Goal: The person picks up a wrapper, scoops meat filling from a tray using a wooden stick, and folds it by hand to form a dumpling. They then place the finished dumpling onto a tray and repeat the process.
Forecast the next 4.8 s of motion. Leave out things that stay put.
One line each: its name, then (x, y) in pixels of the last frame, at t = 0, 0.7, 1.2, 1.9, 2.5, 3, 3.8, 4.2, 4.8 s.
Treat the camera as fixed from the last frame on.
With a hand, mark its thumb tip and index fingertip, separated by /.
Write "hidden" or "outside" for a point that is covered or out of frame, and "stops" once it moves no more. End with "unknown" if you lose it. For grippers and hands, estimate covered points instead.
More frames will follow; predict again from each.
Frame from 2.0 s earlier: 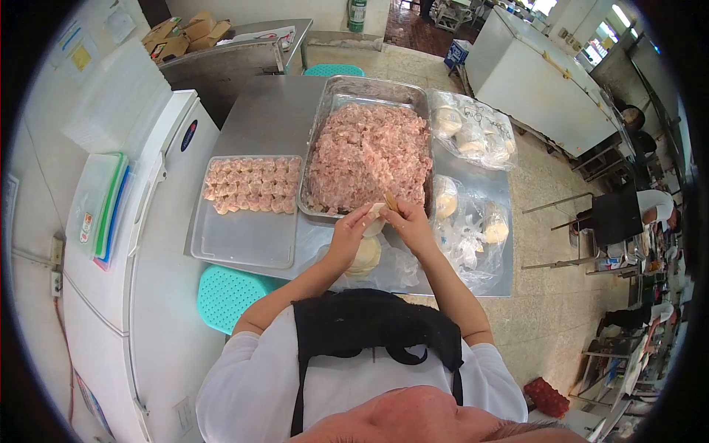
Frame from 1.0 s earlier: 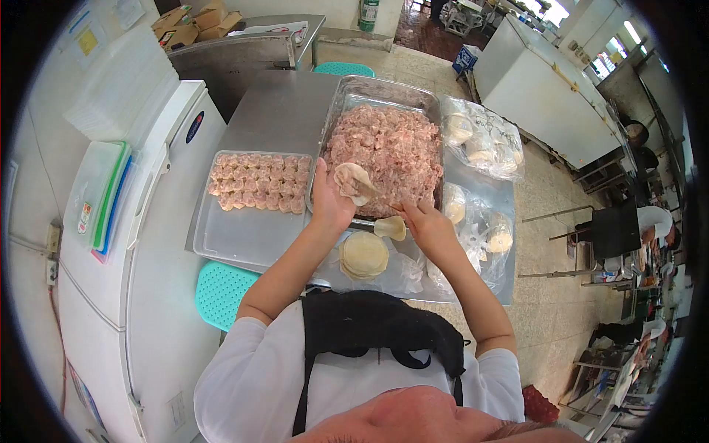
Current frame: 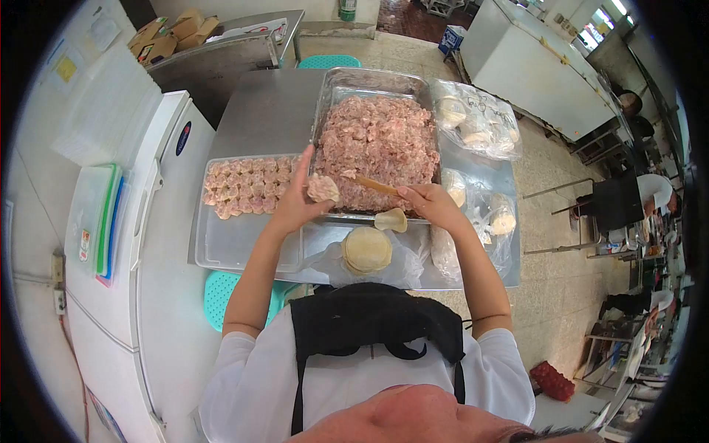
wooden stick: (377, 186) (365, 195) (357, 201) (392, 200) (433, 192) (423, 205) (402, 217) (387, 220) (402, 217)
round dumpling wrapper: (322, 189) (312, 169) (297, 183) (368, 193) (380, 192) (386, 199) (217, 221) (209, 210) (210, 211)
left hand: (328, 194)/(306, 142) (335, 176)/(329, 165) (311, 194)/(299, 165) (383, 207)/(382, 188) (403, 204)/(390, 177) (404, 212)/(390, 192) (227, 227)/(215, 207) (213, 214)/(201, 197) (211, 216)/(203, 202)
right hand: (399, 191)/(399, 197) (409, 189)/(415, 191) (377, 200)/(381, 205) (419, 212)/(414, 200) (452, 199)/(449, 191) (454, 212)/(451, 201) (413, 229)/(409, 223) (394, 237)/(391, 229) (408, 230)/(405, 223)

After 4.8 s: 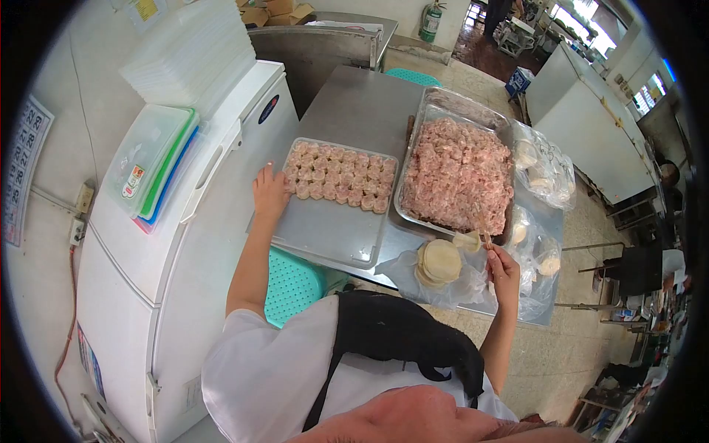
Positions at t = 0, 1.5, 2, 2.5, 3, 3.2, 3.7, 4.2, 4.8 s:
wooden stick: (486, 237) (504, 202) (500, 238) (470, 229) (440, 219) (428, 216) (489, 218) (466, 225) (455, 228)
round dumpling wrapper: (468, 241) (457, 225) (433, 208) (396, 214) (375, 215) (377, 214) (440, 177) (404, 189) (407, 188)
left hand: (288, 192)/(285, 176) (465, 220)/(468, 215) (429, 205)/(425, 200) (387, 197)/(394, 194) (372, 206)/(373, 198) (374, 205)/(375, 197) (420, 155)/(444, 156) (394, 174)/(404, 167) (390, 169)/(406, 161)
right hand: (491, 250)/(486, 243) (517, 208)/(522, 212) (511, 236)/(518, 239) (502, 234)/(503, 236) (444, 225)/(446, 228) (448, 218)/(452, 223) (499, 218)/(495, 216) (484, 222)/(487, 225) (465, 228)/(471, 232)

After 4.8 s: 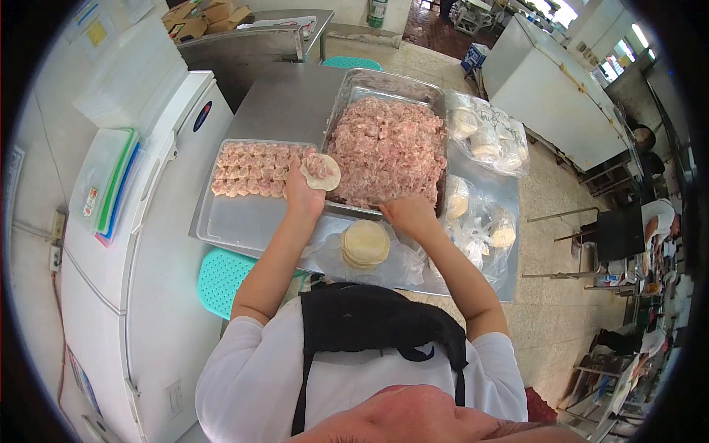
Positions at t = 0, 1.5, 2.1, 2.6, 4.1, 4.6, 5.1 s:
wooden stick: (374, 206) (409, 193) (413, 200) (418, 201) (424, 208) (421, 198) (393, 207)
round dumpling wrapper: (321, 172) (373, 181) (369, 178) (383, 189) (391, 200) (289, 178) (291, 208)
left hand: (295, 156)/(313, 146) (389, 186)/(397, 155) (374, 189)/(372, 159) (397, 208)/(397, 183) (404, 214)/(398, 183) (301, 197)/(293, 167) (295, 218)/(289, 186)
right hand: (384, 205)/(394, 208) (437, 213)/(433, 204) (432, 208)/(434, 202) (436, 204)/(431, 193) (454, 220)/(450, 208) (427, 207)/(426, 198) (398, 218)/(397, 210)

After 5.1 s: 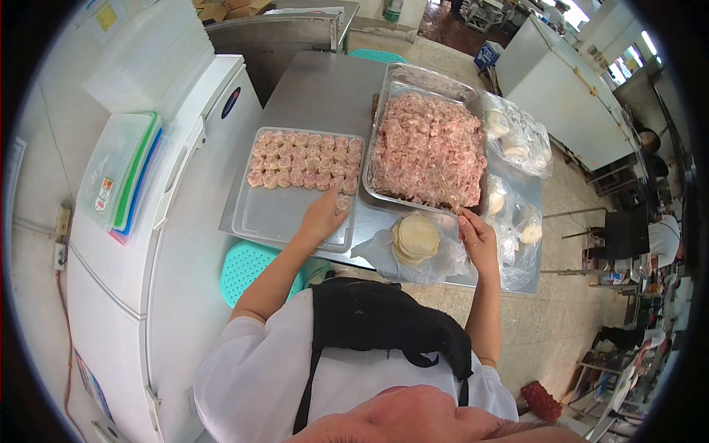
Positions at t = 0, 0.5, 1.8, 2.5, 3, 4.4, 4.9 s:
wooden stick: (454, 204) (463, 204) (487, 178) (468, 164) hidden (451, 207) (453, 208)
round dumpling wrapper: hidden hidden hidden (436, 230) (427, 219) (417, 228) (408, 205)
left hand: (347, 212)/(341, 179) (345, 204)/(343, 174) (424, 235)/(419, 231) (434, 231)/(431, 224) (423, 214)/(421, 214) (420, 227)/(417, 226) (395, 192)/(397, 188)
right hand: (461, 215)/(457, 207) (469, 221)/(461, 221) (499, 186)/(504, 189) (486, 171)/(488, 173) (489, 168)/(493, 169) (460, 206)/(464, 212) (451, 217)/(456, 221)

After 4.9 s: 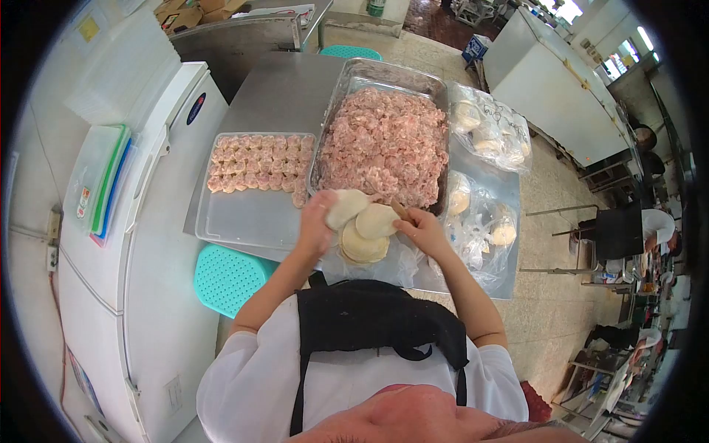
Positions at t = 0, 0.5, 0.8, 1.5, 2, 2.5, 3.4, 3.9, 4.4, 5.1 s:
wooden stick: (399, 209) (391, 194) (386, 185) (378, 176) (411, 186) (415, 194) (424, 194) (399, 205) (381, 208) (446, 208)
round dumpling wrapper: (347, 207) (295, 182) (336, 184) (350, 164) (375, 175) (365, 177) (378, 191) (283, 185) (283, 198) (287, 198)
round dumpling wrapper: (377, 221) (401, 233) stops
left hand: (331, 194)/(335, 190) (277, 174)/(281, 161) (317, 171)/(326, 161) (320, 134)/(352, 139) (389, 178)/(393, 140) (383, 190)/(374, 177) (396, 202)/(391, 167) (294, 201)/(282, 177) (286, 204)/(277, 174) (377, 236)/(379, 226)
right hand: (395, 219)/(404, 223) (391, 207)/(402, 212) (395, 189)/(392, 187) (413, 198)/(409, 178) (438, 200)/(433, 194) (428, 201)/(425, 191) (453, 205)/(451, 193) (406, 218)/(406, 207) (388, 228)/(387, 218) (469, 207)/(481, 212)

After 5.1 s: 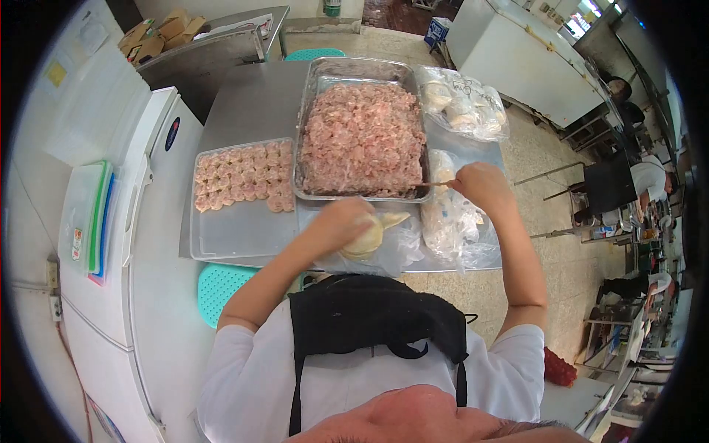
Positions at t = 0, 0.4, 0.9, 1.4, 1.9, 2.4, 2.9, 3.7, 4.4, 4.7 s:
wooden stick: (432, 184) (408, 192) (435, 175) (429, 189) (377, 189) (354, 161) (374, 164) (381, 166) (391, 165) (425, 162)
round dumpling wrapper: (393, 219) (380, 211) (358, 198) (328, 183) (275, 190) (336, 149) (332, 157) (344, 164) (345, 138) (362, 154)
left hand: (368, 223)/(369, 213) (393, 222)/(393, 217) (353, 191)/(360, 187) (321, 171)/(326, 169) (268, 179)/(270, 170) (296, 132)/(328, 122) (294, 135)/(327, 134) (354, 178)/(356, 162) (325, 116)/(357, 123) (380, 155)/(362, 114)
right hand: (454, 178)/(467, 182) (430, 185)/(432, 186) (451, 179)/(460, 183) (448, 190)/(460, 194) (391, 195)/(397, 199) (360, 169)/(357, 163) (411, 176)/(408, 163) (405, 174)/(400, 165) (402, 183)/(400, 171) (444, 168)/(439, 162)

